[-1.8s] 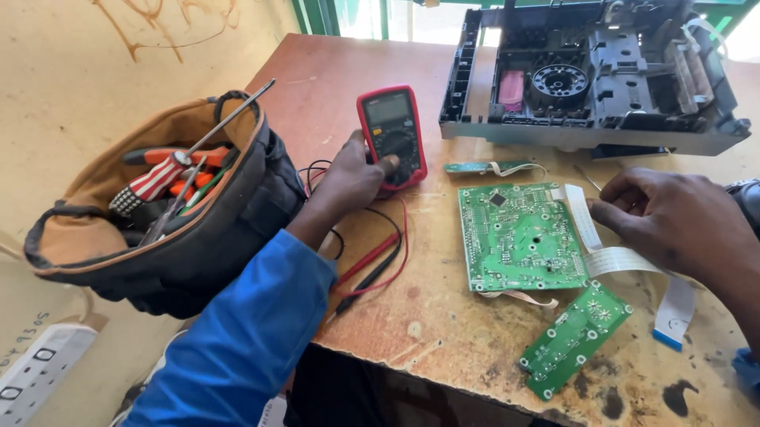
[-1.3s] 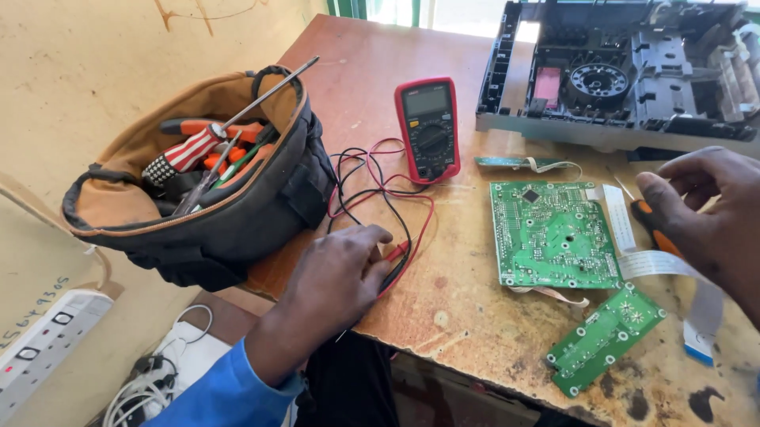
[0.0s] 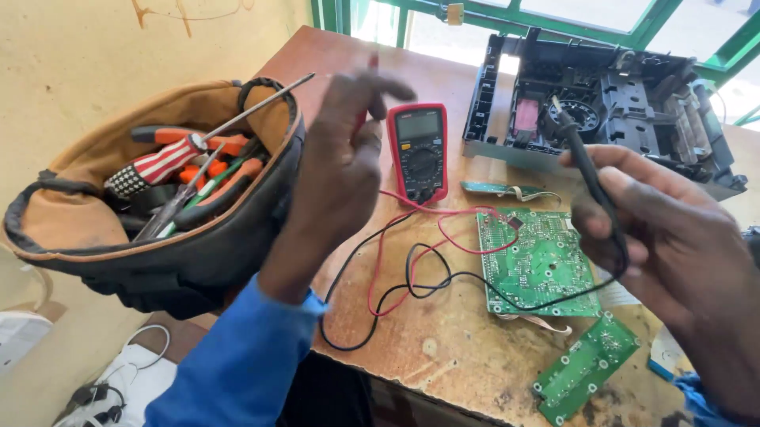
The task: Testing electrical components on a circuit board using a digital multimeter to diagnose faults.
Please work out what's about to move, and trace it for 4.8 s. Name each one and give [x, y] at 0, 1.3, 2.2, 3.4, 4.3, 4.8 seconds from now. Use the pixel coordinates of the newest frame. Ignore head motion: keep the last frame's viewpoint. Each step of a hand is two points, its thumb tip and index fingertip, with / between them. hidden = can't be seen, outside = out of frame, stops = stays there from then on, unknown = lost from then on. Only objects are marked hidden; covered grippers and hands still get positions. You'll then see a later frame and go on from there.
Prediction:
red test probe: [365, 104] [405, 99] [553, 202] [518, 237] [508, 228] [511, 249]
black test probe: [584, 164] [663, 187] [653, 199] [606, 240] [601, 263] [617, 303]
left hand: [363, 140]/[412, 102] [366, 109]/[371, 41] [548, 224]/[539, 245] [545, 257]/[563, 241] [531, 247]/[543, 241] [530, 270]/[536, 271]
right hand: [609, 180]/[570, 164] [715, 173]/[660, 191] [643, 200]/[615, 200] [582, 256]/[556, 236] [567, 281]/[563, 254] [583, 317]/[579, 314]

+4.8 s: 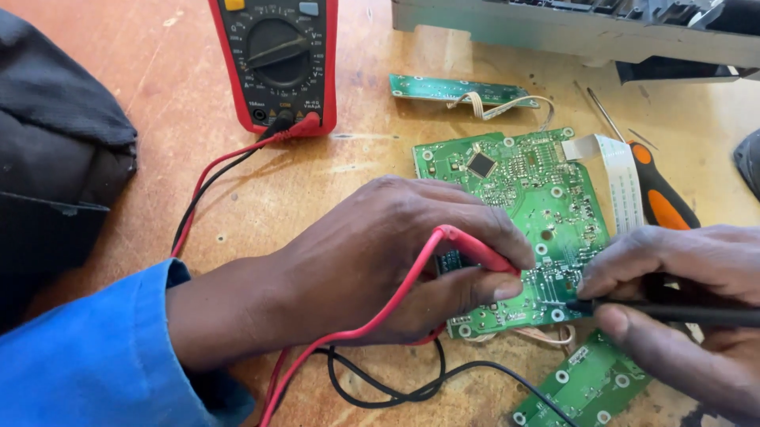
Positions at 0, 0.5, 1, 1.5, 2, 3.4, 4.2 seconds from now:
red test probe: [479, 250] [481, 254] [482, 257] [482, 243] [488, 246] [475, 230] [486, 256]
black test probe: [671, 312] [683, 314] [685, 316] [703, 322] [711, 336] [698, 340] [712, 350]
left hand: [518, 284]/[527, 270] [524, 295]/[534, 274] [526, 296]/[534, 280] [525, 293]/[536, 265] [530, 292]/[539, 271] [529, 286]/[526, 275] [525, 304]/[546, 277]
right hand: [594, 314]/[584, 303] [594, 313]/[576, 293] [579, 313]/[573, 307] [591, 305]/[582, 302] [585, 309]/[580, 307] [568, 311]/[562, 308] [574, 326]/[600, 324]

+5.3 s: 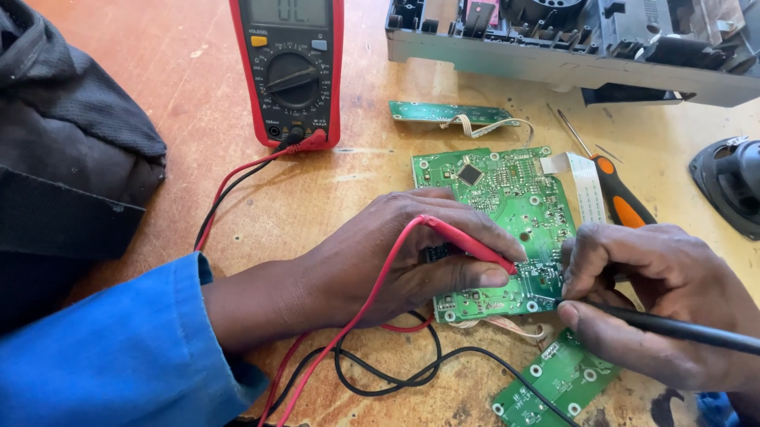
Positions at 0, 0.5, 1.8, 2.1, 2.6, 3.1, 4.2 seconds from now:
red test probe: [469, 244] [470, 246] [474, 260] [492, 285] [501, 225] [491, 197] [493, 188]
black test probe: [665, 326] [662, 330] [635, 322] [628, 273] [640, 210] [673, 238] [666, 235]
large square green circuit board: [499, 232] [499, 232] [501, 197] [473, 196] [488, 205] [499, 208] [499, 208]
left hand: [504, 283]/[519, 262] [504, 280]/[519, 263] [503, 270]/[518, 255] [517, 299]/[529, 274] [552, 241]/[553, 229] [543, 217]/[539, 206] [534, 201]/[536, 191]
right hand: [555, 313]/[587, 317] [545, 317]/[577, 323] [542, 278]/[579, 287] [583, 255]/[565, 235] [567, 215]/[560, 192] [578, 230]/[573, 221] [571, 220]/[568, 218]

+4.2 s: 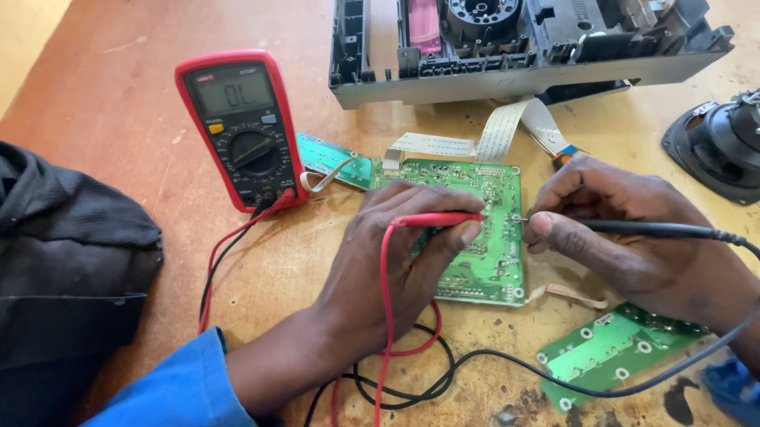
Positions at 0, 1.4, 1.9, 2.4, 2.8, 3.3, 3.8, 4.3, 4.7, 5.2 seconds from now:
red test probe: [439, 219] [395, 187] [388, 179] [376, 158] [404, 160] [347, 136] [443, 231] [347, 156] [343, 156] [463, 266]
black test probe: [627, 228] [634, 302] [640, 260] [613, 223] [606, 251] [610, 261] [629, 264] [621, 288] [633, 279] [655, 263]
large square green circuit board: [449, 232] [461, 246] [492, 256] [460, 260] [452, 283] [430, 264] [442, 273] [448, 274] stops
rectangular green circuit board: [612, 352] [622, 322] [652, 216] [628, 280] [593, 309] [598, 314] [615, 299] [598, 324] stops
left hand: [476, 227]/[481, 214] [435, 194]/[441, 190] [422, 195]/[440, 194] [408, 169]/[422, 182] [433, 177]/[442, 200] [388, 147]/[395, 163] [471, 255]/[470, 249] [397, 164]/[395, 163] [386, 162]/[388, 165] [488, 280]/[499, 253]
right hand: [535, 228]/[535, 225] [584, 354]/[566, 280] [601, 251]/[573, 229] [609, 236]/[565, 196] [535, 274]/[551, 236] [557, 266]/[565, 241] [564, 301]/[561, 235] [541, 291]/[518, 242] [557, 253]/[514, 231] [556, 248]/[542, 230]

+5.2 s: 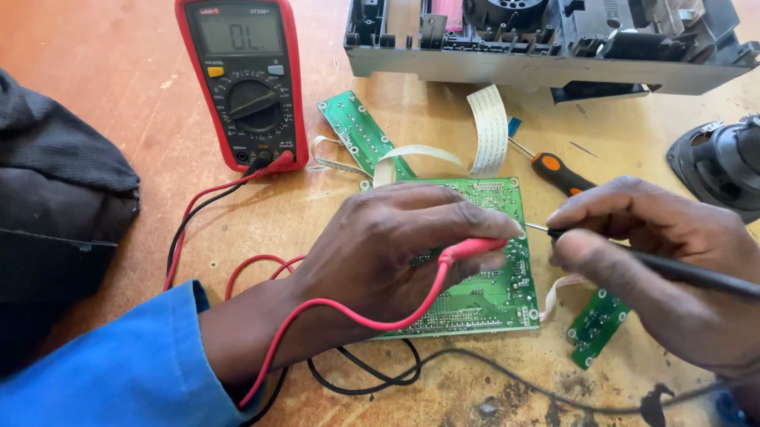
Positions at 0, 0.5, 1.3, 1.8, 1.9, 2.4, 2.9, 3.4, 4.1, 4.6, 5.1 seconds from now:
red test probe: [475, 247] [464, 225] [469, 224] [472, 228] stops
black test probe: [663, 267] [616, 263] [630, 265] [628, 264] [628, 264] [631, 269] [632, 267] [633, 270] [629, 268] [622, 271] [624, 273]
left hand: [502, 264]/[515, 237] [495, 246]/[490, 240] [491, 242]/[494, 234] [490, 240]/[495, 240] [491, 237]/[494, 239] [490, 238]/[494, 236] [488, 239]/[497, 236] [489, 237]/[495, 238] stops
right hand: [563, 244]/[549, 225] [544, 262]/[532, 235] [550, 271]/[541, 239] [553, 269]/[538, 236] [553, 269]/[539, 237] [546, 269]/[540, 239] [547, 273]/[540, 238] [544, 273]/[541, 241] [544, 269]/[541, 244] [541, 268]/[531, 241] [539, 267]/[528, 245]

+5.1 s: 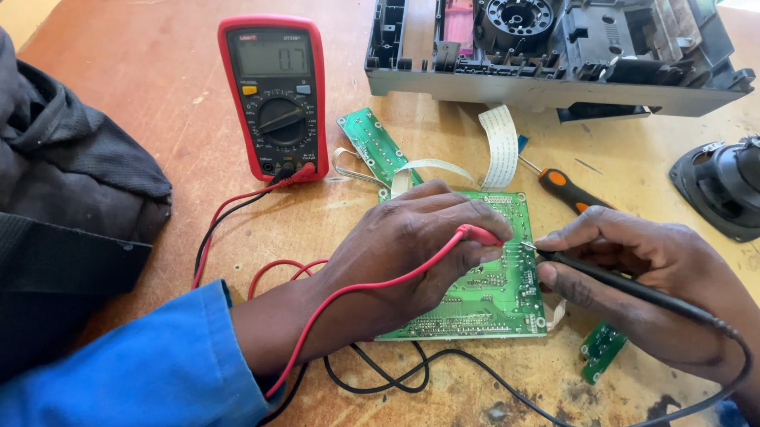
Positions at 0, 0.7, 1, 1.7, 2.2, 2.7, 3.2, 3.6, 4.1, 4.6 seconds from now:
red test probe: [482, 235] [471, 225] [473, 229] [473, 228] [475, 236] [477, 237] [477, 238] [478, 238] [475, 234] [470, 221]
left hand: [496, 242]/[499, 247] [491, 250]/[491, 239] stops

